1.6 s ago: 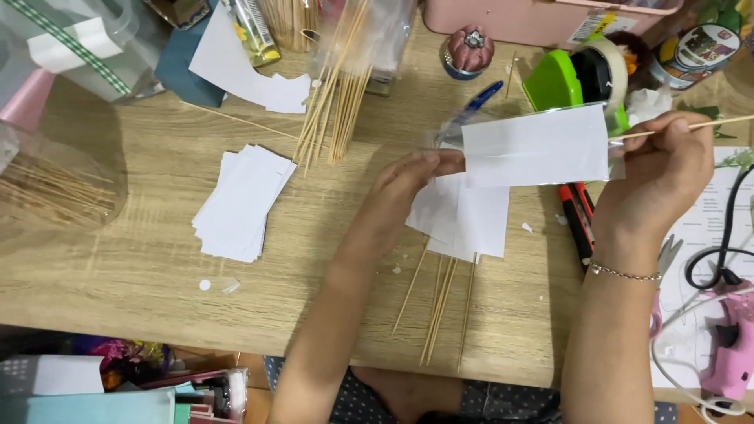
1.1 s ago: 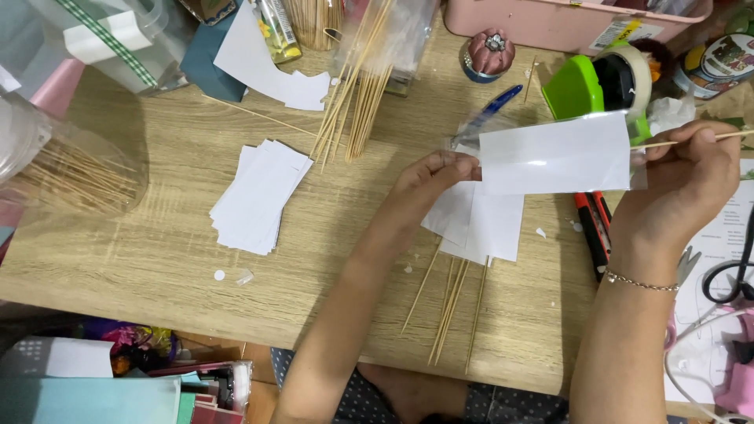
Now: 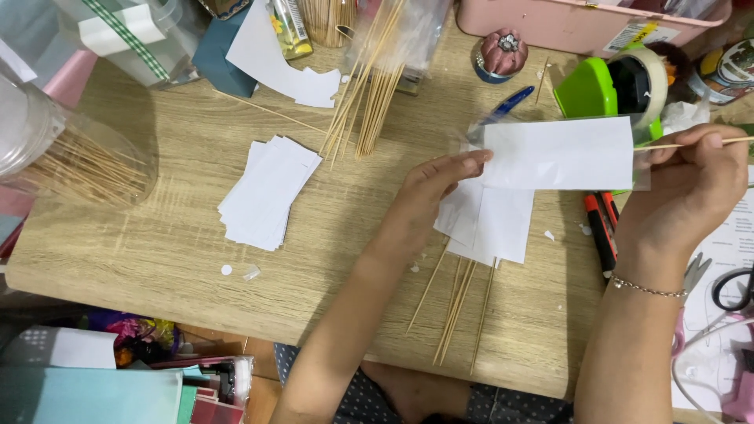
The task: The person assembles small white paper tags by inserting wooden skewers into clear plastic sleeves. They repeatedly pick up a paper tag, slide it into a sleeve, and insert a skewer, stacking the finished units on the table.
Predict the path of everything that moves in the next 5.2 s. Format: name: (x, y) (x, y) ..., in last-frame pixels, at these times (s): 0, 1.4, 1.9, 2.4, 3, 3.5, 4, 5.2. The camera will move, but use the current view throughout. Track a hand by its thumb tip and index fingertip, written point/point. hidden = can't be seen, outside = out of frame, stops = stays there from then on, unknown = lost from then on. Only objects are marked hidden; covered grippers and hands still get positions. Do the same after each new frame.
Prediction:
white paper slip: (558, 154) (262, 181) (267, 185) stops
clear plastic sleeve on a wooden skewer: (583, 153) (621, 140) (616, 142) (515, 104) (430, 121) (411, 114) outside (389, 39)
left hand: (473, 165)/(487, 154) (246, 229)/(233, 206) (274, 229)/(252, 201) (510, 130)/(521, 108) (393, 106)/(410, 120) (426, 118)/(435, 116) (491, 154)/(494, 144) (335, 118)/(339, 111)
right hand: (706, 136)/(686, 151) outside/(743, 147) (748, 139)/(736, 145) (620, 142)/(612, 117) (581, 170)/(550, 170) (508, 224)/(490, 225) (507, 188)/(495, 180) (531, 169)/(516, 161)

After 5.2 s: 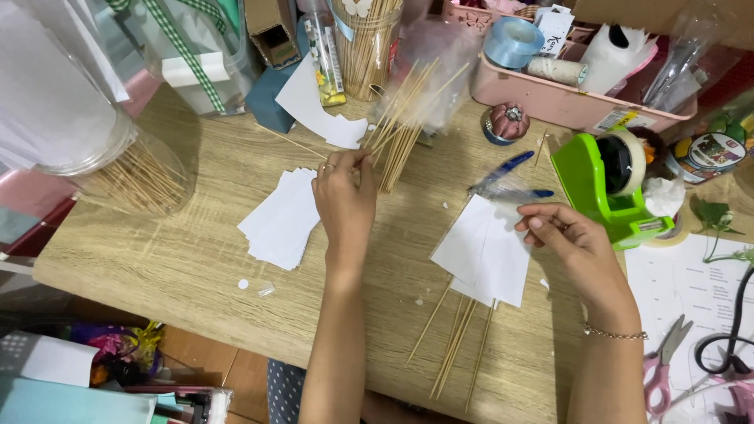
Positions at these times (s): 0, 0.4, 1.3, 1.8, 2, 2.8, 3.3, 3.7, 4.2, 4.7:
white paper slip: (504, 258) (504, 258) (504, 258) (503, 269) (511, 273) (519, 185) (566, 201) (579, 207) stops
clear plastic sleeve on a wooden skewer: (501, 272) (501, 272) (501, 272) (499, 275) (507, 275) (524, 187) (577, 203) (589, 210) (594, 214) (595, 215)
left hand: (366, 161)/(370, 155) (356, 159)/(360, 157) (415, 167)/(430, 151) (513, 227)/(498, 199) (523, 238)/(488, 247) (488, 190)/(476, 184) (477, 187)/(476, 193) (485, 198)/(472, 208) (496, 199)/(511, 201) (491, 199)/(513, 205)
right hand: (533, 222)/(520, 214) (534, 220)/(522, 214) (522, 224)/(547, 186) (545, 205)/(551, 192) (559, 202)/(563, 189) (624, 193)/(607, 180) (700, 210)/(666, 214) (717, 216)/(686, 222) stops

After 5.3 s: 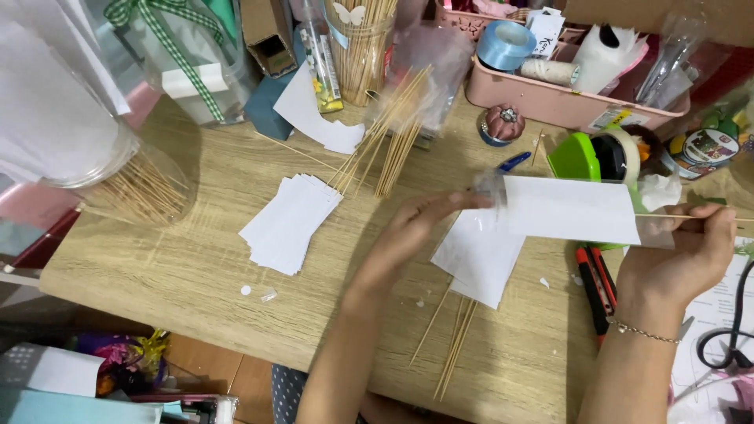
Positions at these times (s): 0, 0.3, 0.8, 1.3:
white paper slip: (568, 210) (558, 212) (462, 196) (285, 221)
clear plastic sleeve on a wooden skewer: (601, 213) (596, 214) (613, 207) (585, 202)
left hand: (460, 193)/(492, 200) (465, 198)/(499, 211) (370, 208)/(408, 206) (263, 256)/(261, 251)
right hand: (725, 211)/(695, 220) (715, 209)/(686, 219) (734, 216)/(718, 224) (690, 205)/(681, 215)

